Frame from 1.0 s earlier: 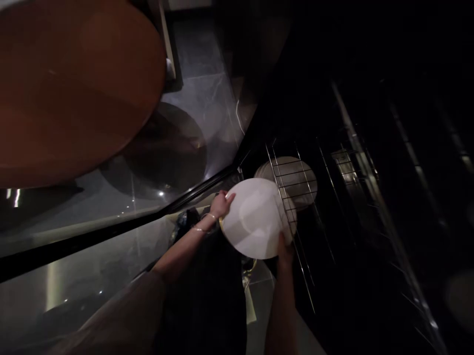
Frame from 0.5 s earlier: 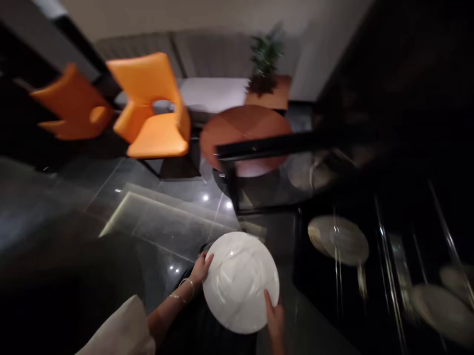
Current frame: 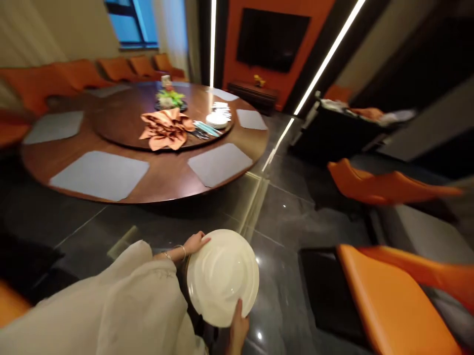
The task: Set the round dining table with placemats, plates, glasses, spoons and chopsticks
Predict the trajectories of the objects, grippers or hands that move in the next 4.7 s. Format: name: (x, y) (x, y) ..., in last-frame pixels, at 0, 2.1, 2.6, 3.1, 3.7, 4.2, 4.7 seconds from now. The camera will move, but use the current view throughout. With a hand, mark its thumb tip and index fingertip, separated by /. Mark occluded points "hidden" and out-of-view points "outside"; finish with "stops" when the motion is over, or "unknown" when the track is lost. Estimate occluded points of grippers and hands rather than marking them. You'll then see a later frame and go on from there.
stack of large white plates: (223, 277) (129, 125) hidden hidden hidden hidden hidden
left hand: (209, 240)/(206, 241) (112, 121)/(115, 124) (206, 219)/(200, 226) outside unknown

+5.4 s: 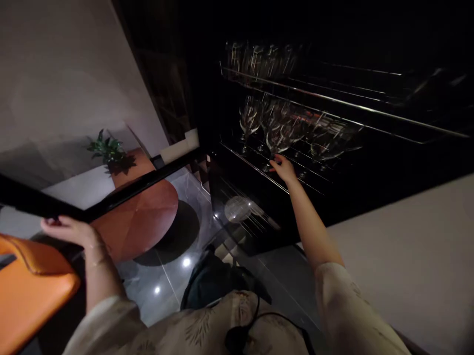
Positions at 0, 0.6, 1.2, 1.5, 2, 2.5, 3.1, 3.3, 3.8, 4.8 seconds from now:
clear wine glass: (277, 136) (221, 164) (198, 163) (198, 170) (215, 192) (215, 181) (214, 170) (215, 174) (190, 179) (174, 179)
clear wine glass: (326, 141) (326, 141) (335, 147) (304, 149) (221, 152) (218, 150) (214, 147) (215, 150) (203, 143) (188, 153)
clear wine glass: hidden (295, 128) (295, 128) (295, 128) (295, 128) (295, 128) (238, 148) (234, 149) (211, 150) (200, 165)
clear wine glass: (250, 119) (250, 119) (250, 119) (250, 119) (250, 119) (250, 119) (250, 119) (250, 119) (250, 119) (248, 147)
right hand: (270, 161)/(270, 157) (253, 177)/(253, 178) (312, 165)/(309, 168) (308, 169)/(308, 173) (229, 190)/(229, 198) (280, 151)/(284, 152) (236, 180)/(235, 189) (229, 182)/(226, 192) (218, 184)/(216, 187) (238, 142)/(242, 142)

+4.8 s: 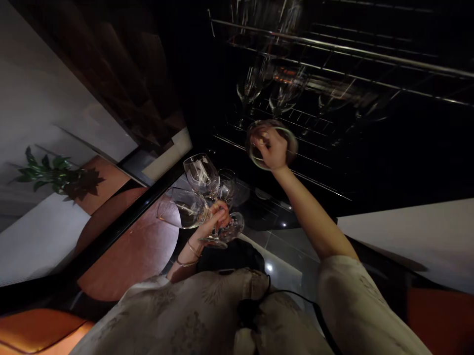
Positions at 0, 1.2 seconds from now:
clear wine glass: (185, 209) (201, 265)
clear wine glass: (202, 177) (226, 223)
clear wine glass: (224, 189) (248, 245)
clear wine glass: (272, 145) (242, 294)
left hand: (225, 209)/(226, 210) (243, 282)/(246, 269)

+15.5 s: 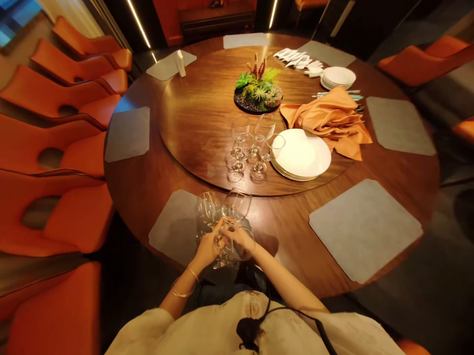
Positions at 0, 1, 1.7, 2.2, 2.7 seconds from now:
clear wine glass: (236, 210) (292, 166) stops
clear wine glass: (210, 210) (218, 216) (250, 185) (271, 171) (268, 172)
clear wine glass: (232, 244) (230, 251) (153, 252) (198, 217) (236, 168)
left hand: (225, 238)/(223, 219) (230, 247)/(230, 248) (182, 235)/(186, 231) (209, 216)/(208, 220) (246, 174)/(243, 176)
right hand: (218, 231)/(219, 238) (265, 202)/(260, 203) (245, 191)/(244, 188) (259, 180)/(261, 174) (293, 281)/(291, 280)

